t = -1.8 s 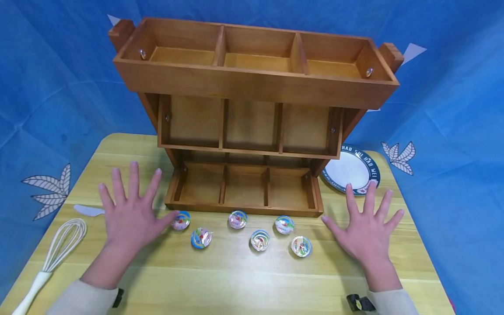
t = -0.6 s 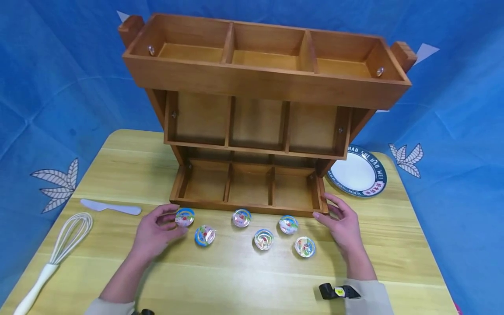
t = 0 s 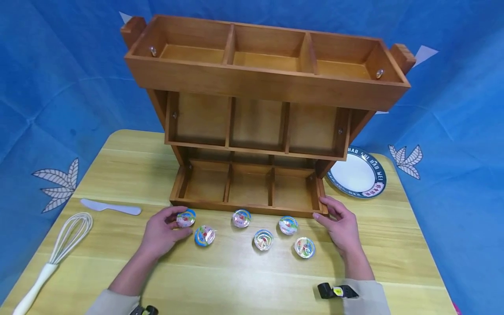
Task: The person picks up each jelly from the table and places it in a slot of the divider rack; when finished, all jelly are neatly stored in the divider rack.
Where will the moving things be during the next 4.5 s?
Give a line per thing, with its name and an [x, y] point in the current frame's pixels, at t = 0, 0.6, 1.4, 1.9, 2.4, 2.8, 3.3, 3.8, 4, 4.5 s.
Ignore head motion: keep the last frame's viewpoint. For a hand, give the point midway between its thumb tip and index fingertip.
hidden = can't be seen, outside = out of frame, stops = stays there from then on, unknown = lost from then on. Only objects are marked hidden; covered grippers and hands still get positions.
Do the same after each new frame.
jelly cup with colorful lid: [186, 218] [184, 215] [193, 197] [206, 178] [212, 173] [216, 172] [219, 173] stops
left hand: [191, 219] [190, 217] [200, 199] [213, 181] [217, 175] stops

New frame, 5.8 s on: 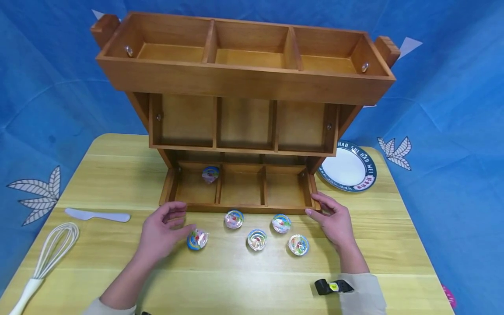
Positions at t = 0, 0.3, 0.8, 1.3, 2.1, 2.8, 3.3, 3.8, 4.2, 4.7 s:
jelly cup with colorful lid: [197, 239] [197, 239] [197, 238] [197, 237] [194, 232] [196, 198] [200, 189] [202, 188] stops
left hand: [194, 216] [201, 227] [205, 237] [204, 238] [201, 232] [205, 199] [208, 190] [210, 190] stops

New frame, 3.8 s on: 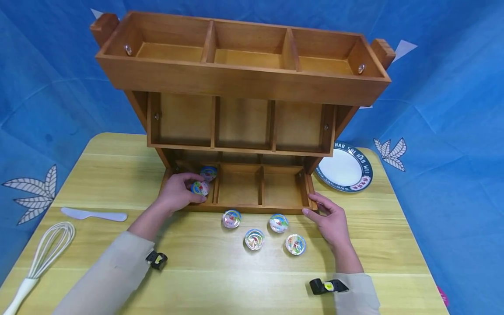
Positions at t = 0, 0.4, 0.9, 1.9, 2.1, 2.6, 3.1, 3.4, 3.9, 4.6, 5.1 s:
left hand: [208, 190] [209, 191] [210, 192] [208, 193] [207, 191] [202, 189] [201, 188] [208, 200] [224, 221] [231, 223] [236, 223]

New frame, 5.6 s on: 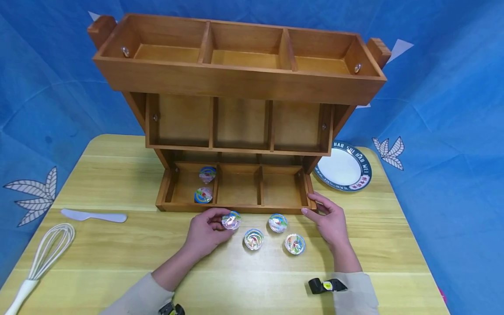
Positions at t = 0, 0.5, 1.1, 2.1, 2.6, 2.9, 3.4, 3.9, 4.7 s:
jelly cup with colorful lid: [231, 220] [235, 211] [245, 178] [249, 174] stops
left hand: [234, 222] [237, 213] [247, 182] [251, 176] [252, 178] [252, 177] [248, 175] [255, 193] [260, 234]

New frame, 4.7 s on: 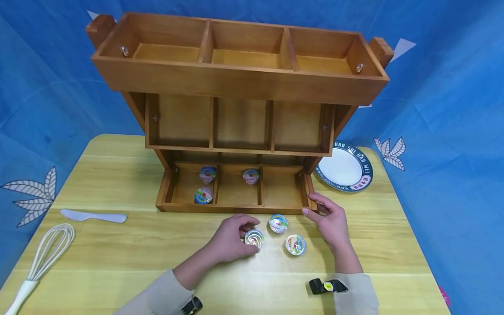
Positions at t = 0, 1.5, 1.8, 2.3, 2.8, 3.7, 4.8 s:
jelly cup with colorful lid: [254, 239] [251, 229] [249, 212] [248, 192] [249, 191] [250, 194] [250, 195]
left hand: [260, 234] [256, 230] [253, 214] [253, 194] [255, 192] [255, 194] [255, 202]

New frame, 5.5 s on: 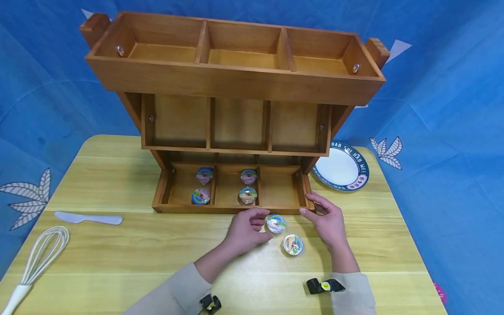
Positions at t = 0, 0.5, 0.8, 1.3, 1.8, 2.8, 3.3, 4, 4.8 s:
jelly cup with colorful lid: [276, 224] [276, 224] [276, 224] [274, 225] [282, 209] [291, 178] stops
left hand: [272, 224] [280, 225] [280, 225] [279, 228] [285, 212] [295, 179] [294, 180] [293, 179] [292, 224]

